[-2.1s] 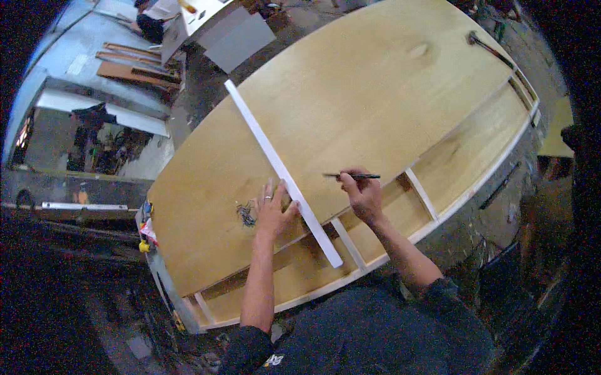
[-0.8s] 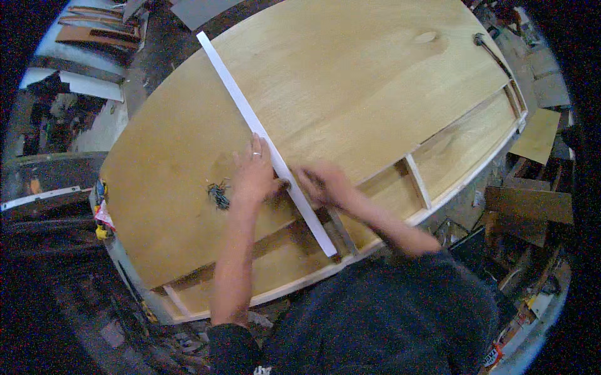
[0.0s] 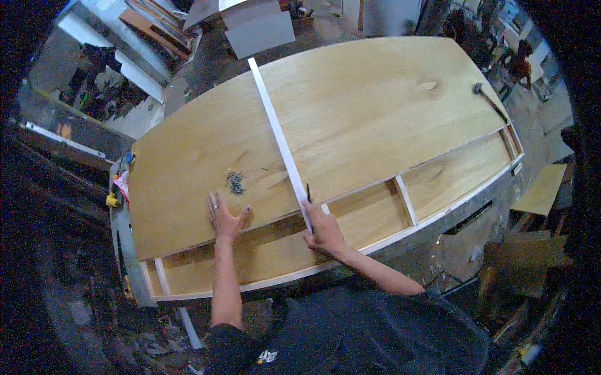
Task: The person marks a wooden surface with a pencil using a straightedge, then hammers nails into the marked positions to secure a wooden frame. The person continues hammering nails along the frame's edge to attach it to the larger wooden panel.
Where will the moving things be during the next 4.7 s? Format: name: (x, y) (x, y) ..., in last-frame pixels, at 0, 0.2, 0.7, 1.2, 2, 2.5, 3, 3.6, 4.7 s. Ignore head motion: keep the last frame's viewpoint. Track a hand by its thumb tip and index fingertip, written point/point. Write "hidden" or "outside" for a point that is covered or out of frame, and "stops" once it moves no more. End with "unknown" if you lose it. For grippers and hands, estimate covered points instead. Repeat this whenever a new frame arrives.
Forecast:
long white straightedge strip: (284, 150) (299, 153) (310, 142) (252, 171) (178, 197) (186, 186) stops
black pencil: (309, 197) (331, 193) (338, 242) (318, 246) (221, 255) (222, 250) (211, 245) stops
pile of small nails: (235, 182) (239, 182) (273, 169) stops
left hand: (250, 209)/(217, 191) (259, 183)/(232, 164) (289, 174)/(285, 160) (254, 215)/(250, 206) (194, 222)/(185, 207) (202, 212)/(193, 193) (197, 210)/(191, 192) stops
right hand: (307, 232)/(308, 202) (323, 213)/(330, 186) (322, 265)/(334, 240) (316, 269)/(313, 246) (216, 270)/(217, 250) (222, 267)/(219, 252) (214, 263)/(209, 251) (217, 264)/(211, 250) (222, 267)/(209, 248)

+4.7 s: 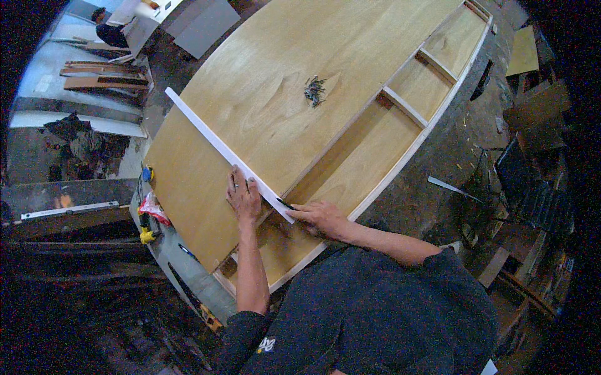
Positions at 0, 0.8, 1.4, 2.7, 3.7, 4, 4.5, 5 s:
black pencil: (288, 205) (291, 205) (291, 205) (291, 205) (292, 202) (292, 202) (293, 203) (309, 199)
right hand: (309, 227)/(287, 211) (311, 226)/(290, 210) (311, 223)/(289, 209) (315, 223)/(290, 209) (315, 224)/(293, 209) (315, 224)/(292, 208) (314, 223)/(292, 209) (312, 215)/(302, 203)

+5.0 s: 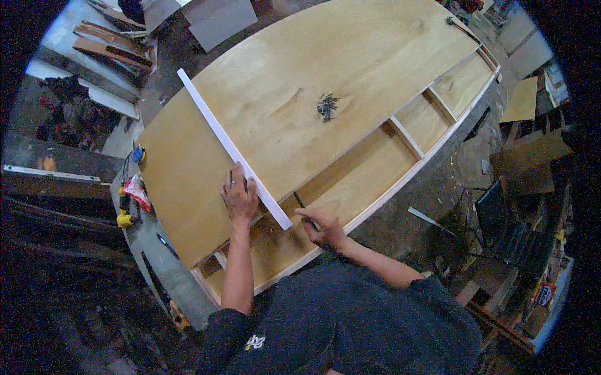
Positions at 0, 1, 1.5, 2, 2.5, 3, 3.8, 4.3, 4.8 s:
long white straightedge strip: (231, 150) (229, 149) (226, 144) (227, 142) (228, 141) (228, 143) (224, 139) (221, 137) (218, 133)
black pencil: (304, 208) (297, 213) (297, 160) (272, 142) (250, 167) (249, 166) (247, 166) (253, 125) (200, 82)
left hand: (251, 180)/(238, 164) (250, 180)/(237, 165) (245, 169)/(227, 154) (240, 178)/(228, 146) stops
right hand: (304, 225)/(297, 211) (296, 243)/(290, 202) (292, 157)/(286, 156) (264, 147)/(260, 144) (258, 170)/(245, 163) (257, 171)/(243, 165) (260, 173)/(243, 164) (245, 126)/(242, 126) (195, 84)/(194, 83)

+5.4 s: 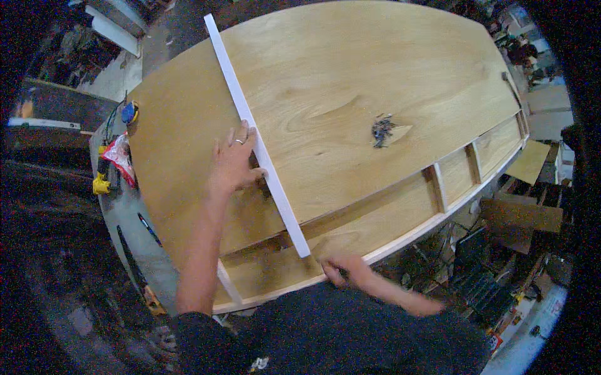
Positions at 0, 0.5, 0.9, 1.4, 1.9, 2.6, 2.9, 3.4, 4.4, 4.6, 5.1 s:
long white straightedge strip: (255, 137) (256, 143) (248, 213) (259, 280) (219, 303) (180, 264) (175, 267) stops
black pencil: (334, 268) (439, 269) (432, 242) (433, 201) (409, 209) (363, 251) (280, 282) (183, 278) (178, 261) (177, 258) hidden
left hand: (259, 174)/(250, 131) (270, 155)/(255, 148) (258, 215)/(257, 211) (270, 284)/(270, 282) (230, 302)/(227, 301) (193, 262)/(183, 259) (271, 272)/(266, 257) (175, 259)/(180, 258) (196, 224)/(181, 217) (235, 211)/(223, 201) (324, 171)/(304, 157)
right hand: (325, 262)/(322, 261) (438, 255)/(426, 259) (425, 238)/(426, 229) (427, 199)/(424, 195) (406, 205)/(403, 202) (361, 244)/(356, 239) (294, 266)/(279, 262) (335, 252)/(330, 237) (398, 266)/(401, 263) (403, 254)/(407, 249) (436, 277)/(435, 276)

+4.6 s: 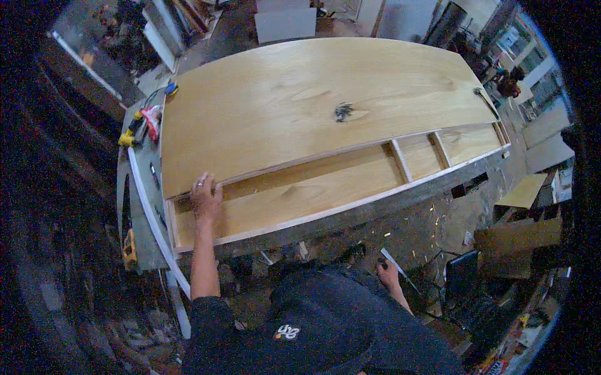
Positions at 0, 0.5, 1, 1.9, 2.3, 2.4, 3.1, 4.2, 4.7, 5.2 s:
red-handled claw hammer: (486, 101) (486, 101) (486, 101) (486, 101) (484, 102) (487, 105) (485, 129) (488, 133) (499, 133) (493, 123)
small nail: hidden hidden hidden hidden hidden hidden hidden (375, 109) (464, 111) (465, 113)
left hand: (219, 186)/(211, 177) (297, 161)/(282, 149) (294, 145)/(287, 144) (381, 163)/(369, 159) (431, 172)/(423, 166) (426, 161)/(418, 159) (314, 103)/(306, 103) (376, 108)/(374, 110) (465, 112)/(464, 110) (464, 114)/(464, 113)
right hand: (377, 264)/(382, 260) (417, 296)/(416, 296) (423, 281)/(421, 280) (490, 122)/(491, 118) (482, 111)/(483, 107) (484, 113)/(486, 111) (482, 149)/(484, 148) (481, 146)/(481, 143) (491, 143)/(489, 141) (486, 133)/(485, 129)

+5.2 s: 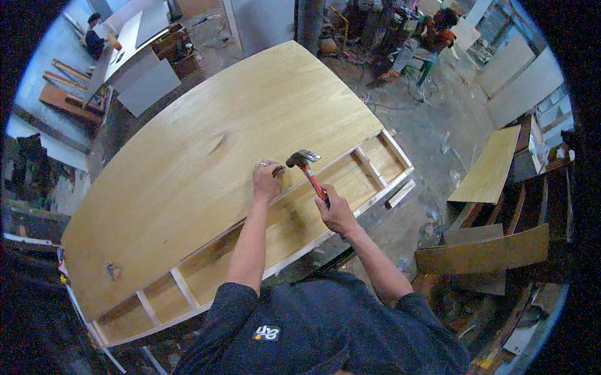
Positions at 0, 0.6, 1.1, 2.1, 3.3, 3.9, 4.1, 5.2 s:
red-handled claw hammer: (317, 187) (311, 178) (310, 178) (306, 178) (313, 173) (309, 186) (309, 187) (279, 140)
small nail: hidden hidden hidden hidden hidden (157, 237) (176, 209) (255, 134)
left hand: (280, 171)/(281, 168) (283, 171)/(282, 167) (283, 170)/(282, 166) (280, 172)/(277, 154) (190, 225)/(185, 222) (160, 237)/(157, 236) (178, 209)/(177, 205) (253, 136)/(253, 132)
right hand: (318, 199)/(322, 188) (317, 192)/(319, 181) (317, 192)/(317, 180) (313, 193)/(314, 181) (318, 189)/(321, 177) (310, 198)/(314, 191) (310, 199)/(312, 192) (284, 155)/(288, 148)

